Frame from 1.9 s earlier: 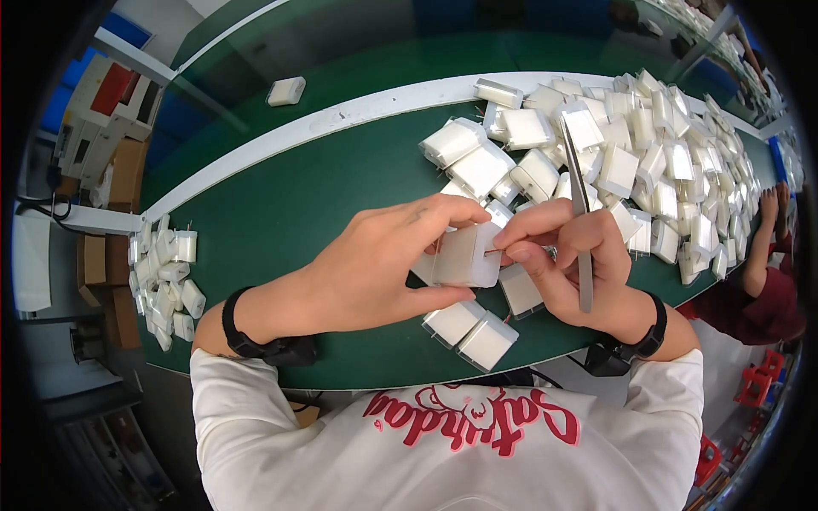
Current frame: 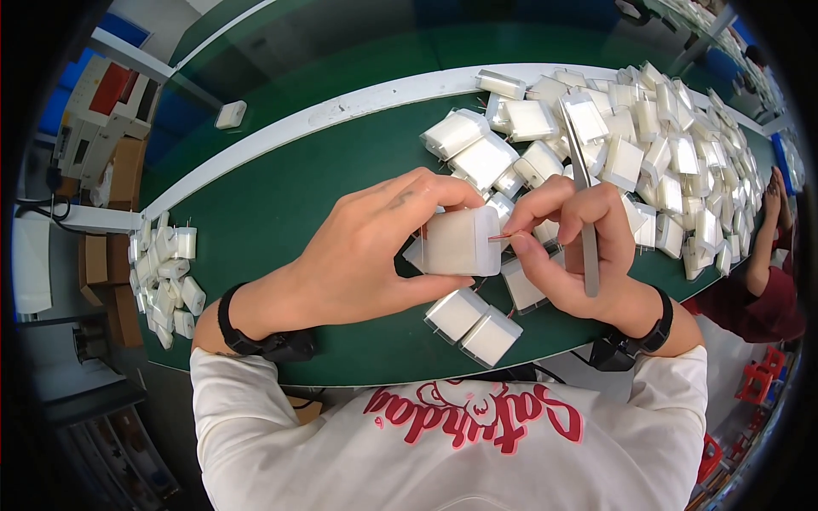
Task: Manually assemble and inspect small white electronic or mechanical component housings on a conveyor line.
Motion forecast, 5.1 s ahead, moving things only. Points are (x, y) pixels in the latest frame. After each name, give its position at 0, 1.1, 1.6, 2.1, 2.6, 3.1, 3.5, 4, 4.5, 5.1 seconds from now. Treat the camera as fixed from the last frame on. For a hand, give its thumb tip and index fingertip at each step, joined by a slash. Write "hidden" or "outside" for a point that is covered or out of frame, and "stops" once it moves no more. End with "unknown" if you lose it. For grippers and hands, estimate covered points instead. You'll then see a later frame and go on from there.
metal tweezers: (583, 194) (581, 195) (584, 190) (586, 192) (583, 188) (575, 191) (586, 193) (600, 209) stops
left hand: (455, 278)/(472, 207) (457, 287)/(477, 216) (457, 283)/(479, 210) (457, 276)/(473, 199) (456, 279)/(477, 207) (455, 289)/(487, 223) (456, 297)/(484, 221) (459, 294)/(482, 217) (453, 283)/(480, 216) (446, 267)/(486, 212)
right hand: (514, 240)/(559, 232) (512, 239)/(556, 232) (515, 237)/(557, 227) (513, 239)/(561, 225) (513, 239)/(559, 222) (512, 242)/(554, 232) (516, 240)/(561, 234) (513, 257)/(558, 262) unknown

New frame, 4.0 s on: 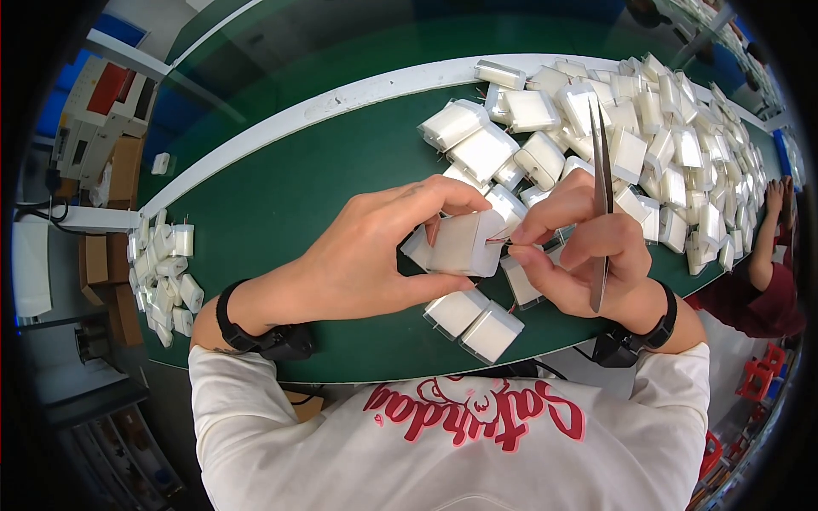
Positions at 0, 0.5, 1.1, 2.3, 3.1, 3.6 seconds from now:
white component housing with red wires: (467, 244) (465, 243) (465, 241) (470, 254) (469, 260) (476, 268)
metal tweezers: (603, 202) (601, 202) (599, 201) (590, 198) (578, 187) (577, 169)
left hand: (459, 289)/(482, 209) (452, 278)/(480, 209) (445, 262)/(486, 204) (448, 272)/(486, 218) (455, 291)/(489, 224) (458, 303)/(497, 234)

